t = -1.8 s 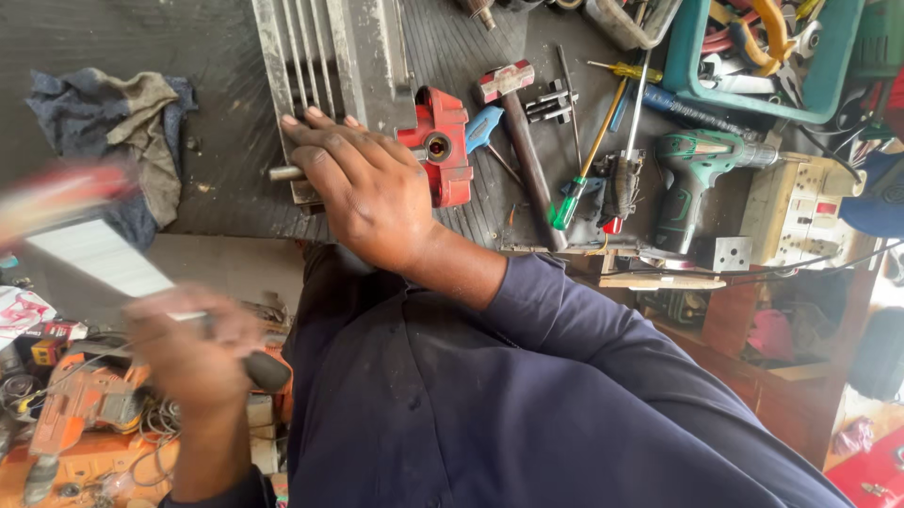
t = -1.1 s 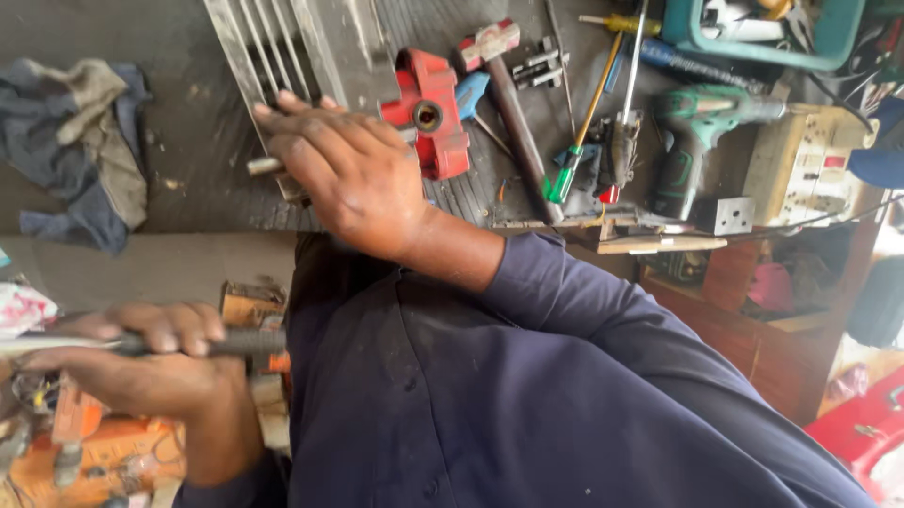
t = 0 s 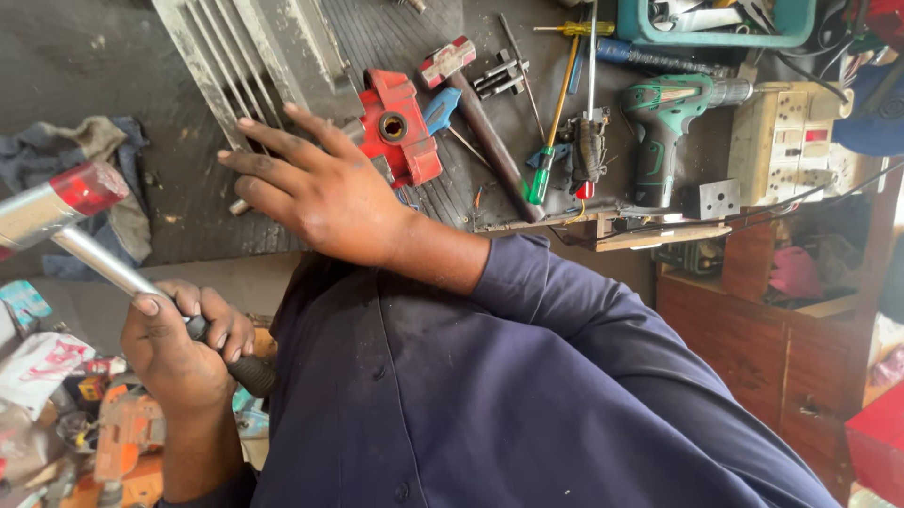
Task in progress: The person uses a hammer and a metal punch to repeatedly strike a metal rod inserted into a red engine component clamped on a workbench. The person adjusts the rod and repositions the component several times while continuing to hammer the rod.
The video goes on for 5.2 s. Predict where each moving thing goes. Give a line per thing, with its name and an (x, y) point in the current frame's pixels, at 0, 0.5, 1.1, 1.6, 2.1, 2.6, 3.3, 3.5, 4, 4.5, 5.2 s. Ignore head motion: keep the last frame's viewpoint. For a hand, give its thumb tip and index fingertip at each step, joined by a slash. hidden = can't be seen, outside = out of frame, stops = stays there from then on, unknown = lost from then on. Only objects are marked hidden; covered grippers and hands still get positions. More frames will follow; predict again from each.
red-tipped mallet with steel handle: (106, 264) (148, 250) (146, 298) (106, 359) (164, 290) (129, 202) (29, 154) outside outside outside outside
steel punch rod: (294, 172) (303, 158) (297, 162) (305, 162) (312, 161) (534, 217) (420, 197) (409, 189) hidden hidden (430, 208)
red and gray finned engine component: (290, 92) (290, 92) (290, 92) (290, 92) (290, 92) (290, 92) (269, 102) (230, 94) (201, 103) (196, 110) (237, 142)
left hand: (138, 306)/(193, 314) (160, 295)/(197, 298) (188, 333)/(236, 325) (159, 358)/(203, 341) (209, 313)/(249, 315) (159, 246)/(125, 218) (78, 182)/(3, 113) (26, 183)/outside (3, 238)/outside outside outside
right hand: (267, 209)/(252, 188) (270, 186)/(242, 149) (264, 177)/(258, 167) (278, 178)/(269, 166) (279, 184)/(271, 167) (493, 207)/(499, 198) (354, 164)/(389, 118) (356, 156)/(360, 107) (326, 252)/(342, 187) (298, 207)/(327, 48) (367, 192)/(411, 145)

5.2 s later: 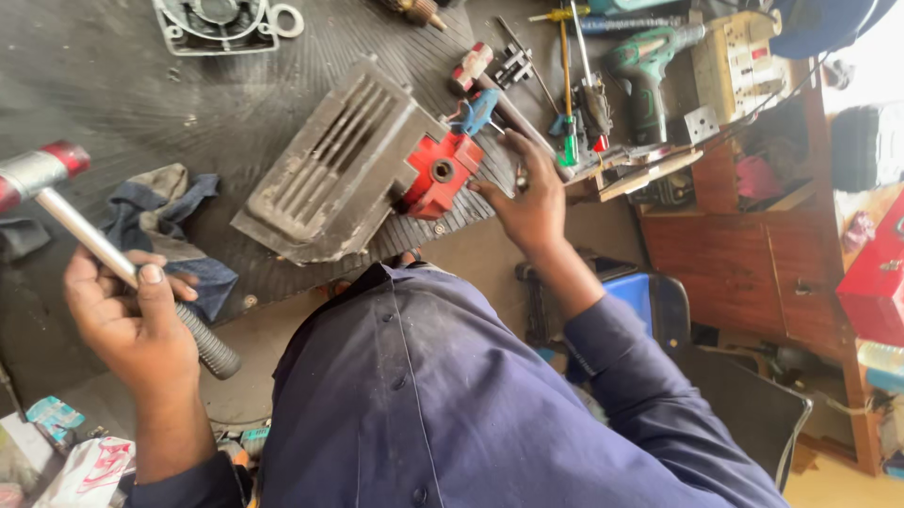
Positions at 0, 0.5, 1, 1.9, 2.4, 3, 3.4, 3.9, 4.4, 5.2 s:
red-tipped mallet with steel handle: (92, 240) (234, 232) (213, 273) (210, 208) (107, 199) (95, 183) (81, 202) (96, 192) (221, 149) (244, 238)
steel punch rod: (521, 178) (491, 174) (370, 128) (360, 111) (357, 113) (355, 112) (360, 109) (366, 106) (372, 103) (381, 104)
red and gray finned engine component: (356, 167) (358, 158) (394, 154) stops
left hand: (154, 250)/(104, 224) (271, 258)/(252, 242) (256, 293)/(236, 277) (247, 258)/(215, 207) (164, 230)/(198, 229) (162, 213)/(205, 223) (141, 202)/(194, 216) (172, 193)/(213, 215) (226, 181)/(232, 221) (292, 263)/(289, 272)
right hand: (464, 180)/(495, 132) (440, 177)/(466, 123) (340, 148)/(300, 85) (336, 131)/(317, 90) (335, 131)/(323, 98) (339, 131)/(322, 99) (344, 126)/(328, 94) (346, 120)/(335, 90) (355, 119)/(340, 87) (362, 119)/(341, 68)

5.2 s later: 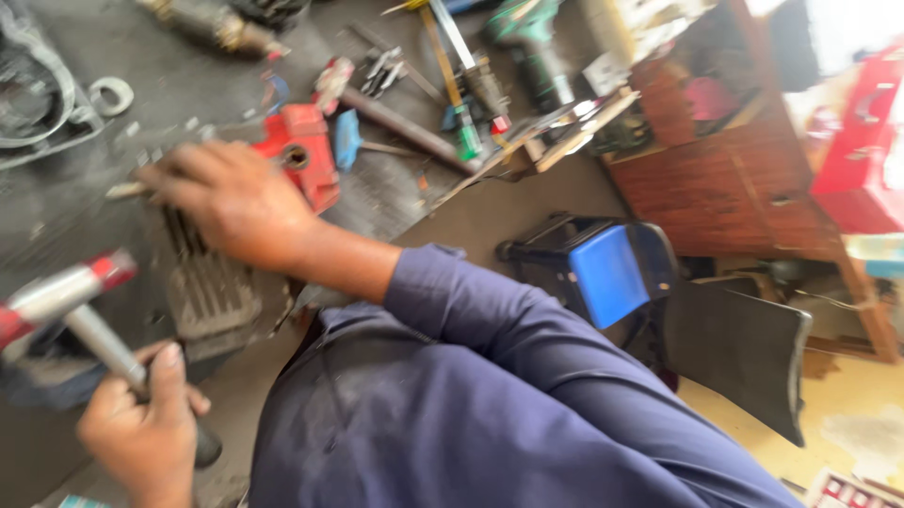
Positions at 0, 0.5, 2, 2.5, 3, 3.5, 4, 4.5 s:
red-tipped mallet with steel handle: (106, 346) (47, 315) (106, 274) outside (68, 262) outside (110, 306) (149, 300)
steel punch rod: (184, 178) (190, 202) (204, 181) (211, 175) (216, 174) (223, 176) (312, 288) (303, 237)
red and gray finned engine component: (226, 226) (226, 226) (226, 226) (226, 226) (226, 226) (226, 226) (226, 226) (261, 206)
left hand: (170, 355)/(177, 361) (82, 329)/(88, 325) (45, 338)/(116, 330) (50, 323)/(119, 336) (59, 315)/(117, 320) outside/(76, 320) (175, 319)/(173, 326) (213, 310)/(201, 324)
right hand: (167, 200)/(110, 158) (196, 225)/(161, 186) (180, 196)/(177, 183) (196, 188)/(189, 174) (195, 186)/(204, 176) (200, 189)/(203, 175) (307, 315)/(304, 258) (366, 229)/(365, 96)

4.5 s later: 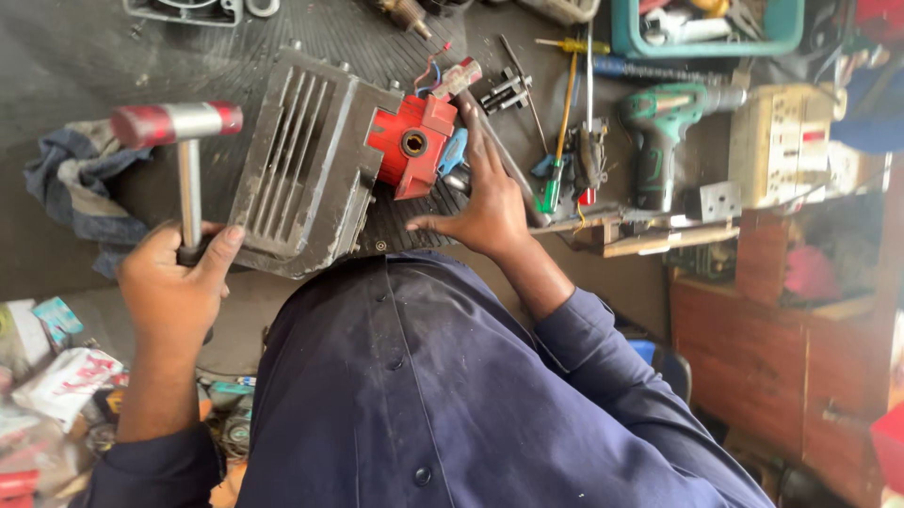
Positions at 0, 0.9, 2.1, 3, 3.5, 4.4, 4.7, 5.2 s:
red-tipped mallet with steel handle: (189, 190) (121, 209) (99, 237) (104, 229) outside outside outside outside
steel punch rod: (348, 209) (381, 122) (232, 178) (234, 168) (232, 168) (235, 169) (236, 169) (308, 201)
red and gray finned engine component: (328, 162) (255, 164) (251, 157) stops
left hand: (236, 229)/(221, 234) (175, 249)/(149, 248) (101, 288)/(122, 293) (102, 275)/(139, 285) outside/(59, 287) outside outside outside
right hand: (411, 228)/(478, 110) (363, 148)/(369, 105) (233, 185)/(198, 155) (230, 174)/(212, 152) (232, 175)/(213, 153) (231, 176)/(217, 153) (230, 176)/(216, 153) (337, 183)/(319, 176)

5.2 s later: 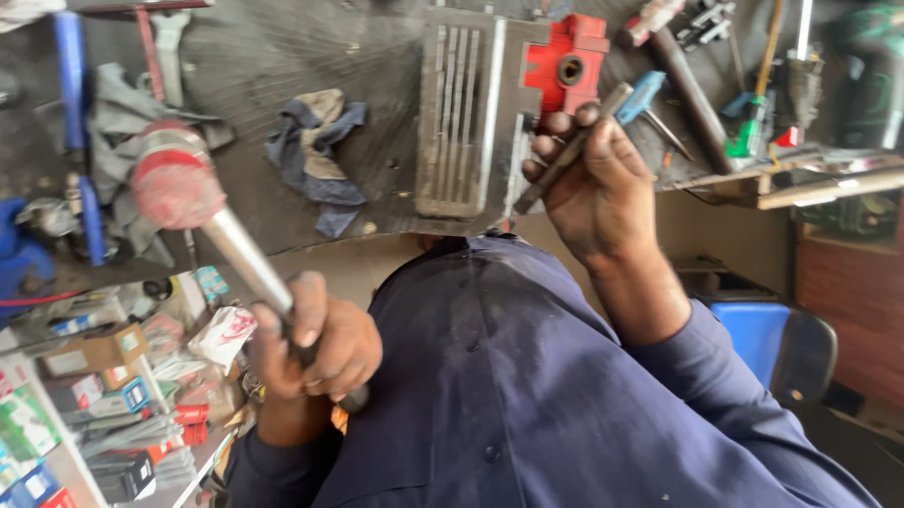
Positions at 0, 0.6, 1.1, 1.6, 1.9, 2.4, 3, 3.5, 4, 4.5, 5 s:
red-tipped mallet with steel handle: (247, 261) (140, 130) (140, 220) (187, 228) (254, 222) (309, 180) (343, 191) (360, 184) (317, 235) (407, 213) (316, 278)
steel punch rod: (572, 148) (599, 122) (506, 181) (413, 316) (402, 283) (485, 147) (493, 128) stops
left hand: (247, 311)/(297, 339) (267, 280)/(300, 229) (259, 347)/(285, 350) (292, 357)/(306, 374) (336, 343)/(349, 355) (384, 273)/(387, 267) (389, 270)/(390, 246) (365, 256)/(382, 254) (388, 278)/(407, 269) (429, 274)/(436, 277) (355, 303)/(386, 282)
right hand: (607, 127)/(587, 122) (644, 102)/(610, 67) (470, 194)/(468, 161) (372, 356)/(357, 304) (360, 352)/(351, 247) (486, 158)/(457, 114) (487, 136)/(479, 112) (475, 128)/(469, 99) (483, 127)/(472, 94) (484, 131)/(477, 113) (488, 128)/(481, 106)

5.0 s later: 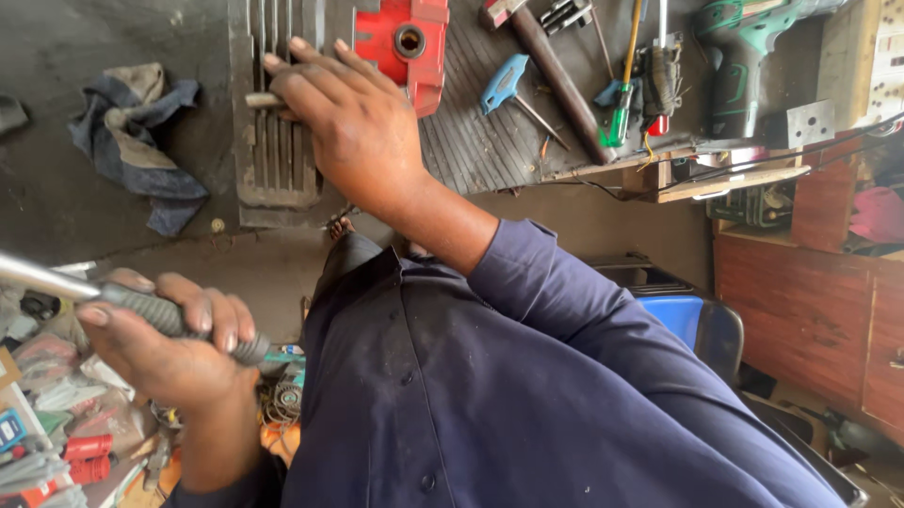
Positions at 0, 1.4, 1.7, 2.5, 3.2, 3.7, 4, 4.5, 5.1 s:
red-tipped mallet with steel handle: (49, 281) (54, 318) (69, 289) (243, 178) (98, 248) (108, 165) (100, 136) (78, 95) (137, 109)
steel punch rod: (302, 102) (318, 92) (322, 88) (337, 84) (331, 90) (255, 179) (202, 138) (89, 52) (89, 52)
left hand: (113, 311)/(177, 284) (112, 315)/(181, 283) (134, 304)/(193, 282) (163, 291)/(215, 277) (106, 293)/(179, 288) (146, 227)/(186, 241) (131, 204)/(152, 220) (86, 171)/(54, 141) (127, 165)/(75, 121)
right hand: (295, 101)/(278, 73) (305, 93)/(282, 56) (301, 98)/(283, 56) (306, 95)/(295, 58) (312, 100)/(303, 76) (259, 232)/(203, 217) (182, 192)/(168, 157) (408, 163)/(449, 120) (419, 137)/outside

